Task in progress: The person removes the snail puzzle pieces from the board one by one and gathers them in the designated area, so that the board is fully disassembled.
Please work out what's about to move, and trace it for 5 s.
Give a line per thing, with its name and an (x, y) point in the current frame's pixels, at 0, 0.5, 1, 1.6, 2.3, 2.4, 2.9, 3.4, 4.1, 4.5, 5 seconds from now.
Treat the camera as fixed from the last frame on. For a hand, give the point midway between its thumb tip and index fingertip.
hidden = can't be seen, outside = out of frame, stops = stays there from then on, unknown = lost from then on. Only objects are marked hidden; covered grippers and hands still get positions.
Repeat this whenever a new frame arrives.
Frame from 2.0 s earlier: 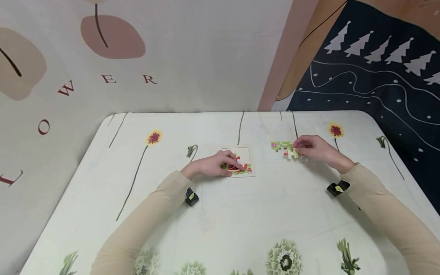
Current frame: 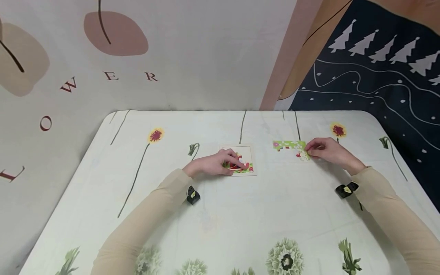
puzzle center piece with snail shell spiral: (239, 157) (239, 157) (239, 157) (239, 157) (239, 157) (239, 157) (238, 159) (238, 158) (244, 157) (250, 156) (259, 154)
left hand: (233, 171) (233, 172) (227, 168) stops
right hand: (301, 151) (297, 147) (280, 147) (260, 150) (242, 152) (239, 152) (233, 154) (232, 153) (239, 151) (245, 150) (255, 148)

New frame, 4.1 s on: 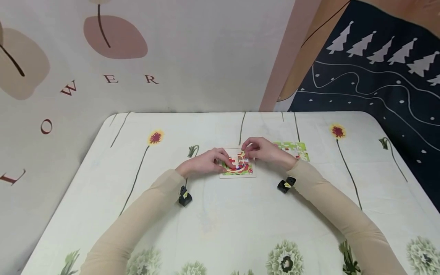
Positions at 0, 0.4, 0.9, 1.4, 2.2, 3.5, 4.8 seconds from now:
puzzle center piece with snail shell spiral: (243, 158) (249, 157) (259, 156) (270, 154) (286, 155) (291, 156) hidden
right hand: (238, 152) (245, 151) (255, 150) (265, 148) (282, 150) (287, 151) (260, 150)

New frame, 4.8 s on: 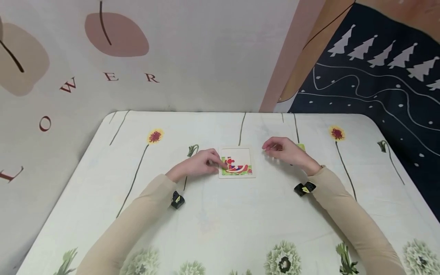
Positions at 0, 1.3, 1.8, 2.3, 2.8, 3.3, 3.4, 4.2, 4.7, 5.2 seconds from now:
green and red puzzle edge piece: (228, 161) (228, 162) (228, 162) (228, 161) (228, 161) (231, 158) (232, 158) (247, 154) (259, 150) (268, 152)
right hand: (260, 151) (225, 159) (225, 159) (224, 157) (224, 156) (227, 153) (228, 153) (244, 149) (256, 147) (264, 148)

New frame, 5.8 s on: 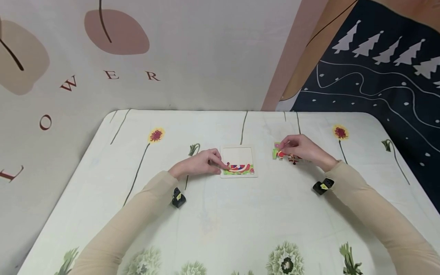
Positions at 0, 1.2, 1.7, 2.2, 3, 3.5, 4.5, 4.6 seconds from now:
left hand: (218, 171) (218, 171) (217, 171) (219, 171) (230, 168) stops
right hand: (275, 149) (277, 153) (277, 153) (272, 152) (251, 160) (245, 163) stops

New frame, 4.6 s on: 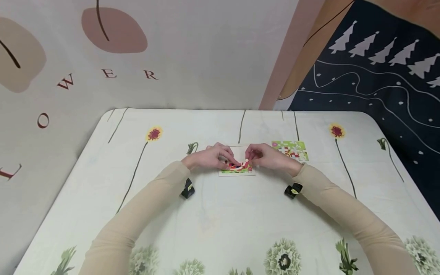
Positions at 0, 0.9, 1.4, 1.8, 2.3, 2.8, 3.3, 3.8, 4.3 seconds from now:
green puzzle corner piece with red spots: (247, 166) (261, 164) (275, 161) (282, 161) (291, 163) (300, 163) (306, 164) stops
right hand: (242, 161) (258, 158) (272, 155) (278, 155) (287, 156) (295, 156) (300, 158) stops

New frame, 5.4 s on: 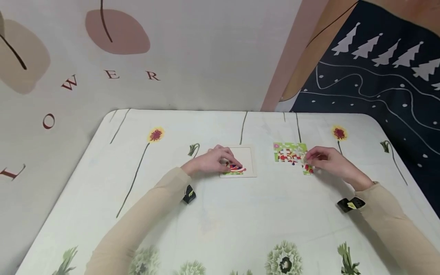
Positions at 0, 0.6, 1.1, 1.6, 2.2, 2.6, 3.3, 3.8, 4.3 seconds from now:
puzzle edge piece with purple and orange stripes: (237, 170) (237, 170) (237, 170) (237, 170) (237, 170) (238, 169) (238, 169) (240, 167) (251, 164)
left hand: (230, 169) (220, 167) stops
right hand: (300, 161) (279, 158) (263, 157) (249, 160) (239, 164) (238, 167) (237, 166) (239, 163) (251, 160)

